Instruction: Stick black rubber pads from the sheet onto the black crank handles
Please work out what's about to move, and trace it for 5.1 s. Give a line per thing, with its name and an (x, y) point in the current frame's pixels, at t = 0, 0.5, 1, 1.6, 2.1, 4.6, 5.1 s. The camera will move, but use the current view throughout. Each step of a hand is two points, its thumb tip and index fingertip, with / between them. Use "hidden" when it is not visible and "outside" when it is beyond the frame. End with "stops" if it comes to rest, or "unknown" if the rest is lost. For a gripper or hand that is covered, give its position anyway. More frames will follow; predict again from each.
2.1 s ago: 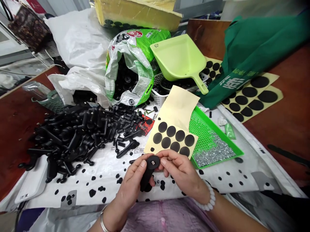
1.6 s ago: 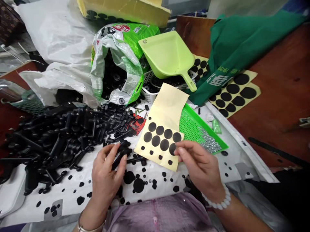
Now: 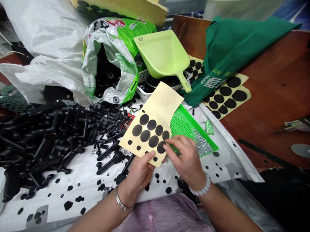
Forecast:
yellow sheet of black rubber pads: (152, 124) (155, 127) (157, 131) (156, 131) (154, 133) (161, 130) (161, 130)
black crank handle: hidden hidden hidden hidden hidden (80, 144) (137, 159)
round black rubber pad: (162, 147) (159, 153) (159, 154) (161, 151) (164, 150) (154, 162) (143, 143)
left hand: (157, 148)/(153, 136) (153, 146)/(148, 137) (153, 146)/(151, 140) (153, 146)/(151, 136) (153, 148)/(151, 137) (67, 133)/(74, 133) (127, 150)/(134, 145)
right hand: (167, 144)/(164, 142) (165, 149)/(162, 152) (168, 152)/(165, 149) (160, 154)/(158, 155) (168, 145)/(167, 150) (161, 161)/(159, 158) (148, 167)/(153, 140)

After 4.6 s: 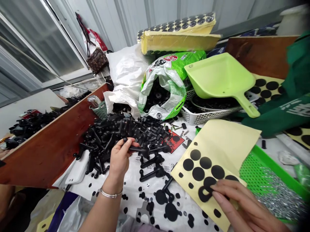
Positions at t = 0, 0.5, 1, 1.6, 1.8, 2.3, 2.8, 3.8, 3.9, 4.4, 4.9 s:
black crank handle: (137, 148) (182, 180) (182, 190) (182, 189) (181, 189) (180, 189) (180, 188) (181, 191) (181, 191) (180, 192) (181, 196)
round black rubber pad: (205, 193) (193, 165) (192, 165) (192, 178) (190, 178) (189, 178) (188, 177) (188, 178) (189, 178) (189, 178) (190, 184)
left hand: (131, 138)/(133, 139) (174, 167)/(178, 164) (187, 189)/(186, 168) (189, 184)/(186, 167) (189, 187)/(186, 167) (189, 185)/(186, 167) (188, 182)/(186, 168) (189, 184)/(186, 170) (189, 183)/(186, 169) (188, 181)/(187, 171) (188, 185)/(188, 174)
right hand: (217, 196)/(214, 191) (199, 195)/(207, 166) (200, 188)/(206, 162) (199, 175)/(200, 181) (199, 175)/(198, 179) (197, 174)/(196, 179) (195, 174)/(194, 178) (200, 178)/(197, 175) (200, 179)/(197, 175) (200, 177)/(196, 174) (194, 179)/(193, 182)

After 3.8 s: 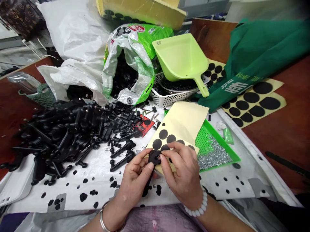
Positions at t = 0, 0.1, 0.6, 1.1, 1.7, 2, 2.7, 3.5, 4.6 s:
yellow sheet of black rubber pads: (178, 132) (178, 132) (178, 132) (178, 132) (178, 132) (178, 132) (182, 143) (179, 139) (176, 142)
black crank handle: (151, 169) (151, 169) (150, 171) (150, 174) (150, 178) (121, 152) (112, 153) stops
round black rubber pad: (155, 157) (155, 157) (156, 157) (157, 162) (156, 169) (123, 150) hidden hidden hidden
round black rubber pad: hidden hidden hidden hidden hidden (157, 145) (162, 149) (162, 150) (175, 163)
round black rubber pad: hidden hidden hidden hidden hidden (164, 152) (171, 154) hidden (166, 158)
left hand: (155, 163)/(154, 150) (155, 162)/(154, 149) (154, 161)/(155, 151) (155, 164)/(156, 153) (157, 164)/(157, 163) (124, 153)/(122, 142) (156, 145)/(151, 133) (166, 149)/(166, 151) (111, 128)/(109, 123)
right hand: (165, 155)/(162, 153) (165, 156)/(162, 153) (164, 154)/(162, 153) (160, 158)/(159, 160) (161, 169)/(155, 167) (183, 155)/(179, 154) (181, 154)/(176, 151) (168, 149)/(163, 144) (180, 169)/(179, 169)

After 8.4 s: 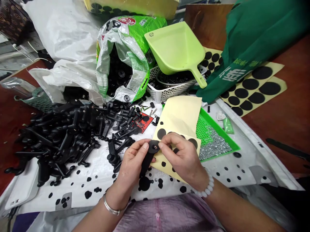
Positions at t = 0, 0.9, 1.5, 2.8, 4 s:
black crank handle: (148, 158) (148, 157) (152, 152) (152, 152) (152, 155)
left hand: (151, 142)/(151, 141) (151, 144)/(152, 140) (158, 153)/(157, 139) (158, 154)/(158, 140) (157, 153)/(156, 142)
right hand: (162, 143)/(163, 149) (164, 142)/(163, 147) (166, 153)/(163, 155) (167, 143)/(166, 147) (167, 145)/(167, 149)

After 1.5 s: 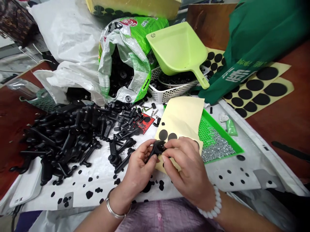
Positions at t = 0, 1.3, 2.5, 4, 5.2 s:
black crank handle: (153, 153) (153, 154) (153, 156) (122, 142) (124, 147)
round black rubber pad: (159, 147) (160, 148) (158, 150) (127, 137) hidden
left hand: (160, 155)/(158, 141) (160, 156)/(159, 141) (158, 155)/(157, 144) (125, 141)/(123, 134) (172, 147)/(168, 143)
right hand: (168, 155)/(164, 157) (168, 144)/(167, 149) (168, 147)/(168, 150) (181, 150)/(175, 148) (175, 151)/(169, 148)

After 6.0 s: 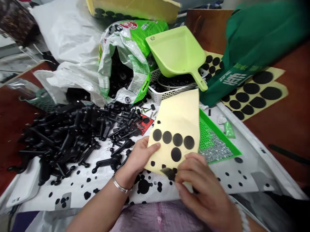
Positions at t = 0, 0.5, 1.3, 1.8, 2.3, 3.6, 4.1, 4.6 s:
yellow sheet of black rubber pads: (176, 134) (187, 139) stops
round black rubber pad: (170, 173) (165, 158) (159, 157) (167, 167) (180, 156) (180, 157) (185, 159) (184, 159)
left hand: (164, 143)/(162, 142) (164, 157)/(161, 153) (161, 154)/(156, 138) (157, 152)/(159, 151) (167, 149)/(172, 140) (179, 153)/(173, 146) (124, 129)/(127, 129) (114, 124)/(110, 120)
right hand: (178, 180)/(177, 187) (170, 156)/(170, 156) (165, 165)/(161, 165) (176, 175)/(173, 176) (187, 165)/(187, 166) (187, 166)/(187, 166) (191, 166)/(193, 167) (190, 165)/(192, 167)

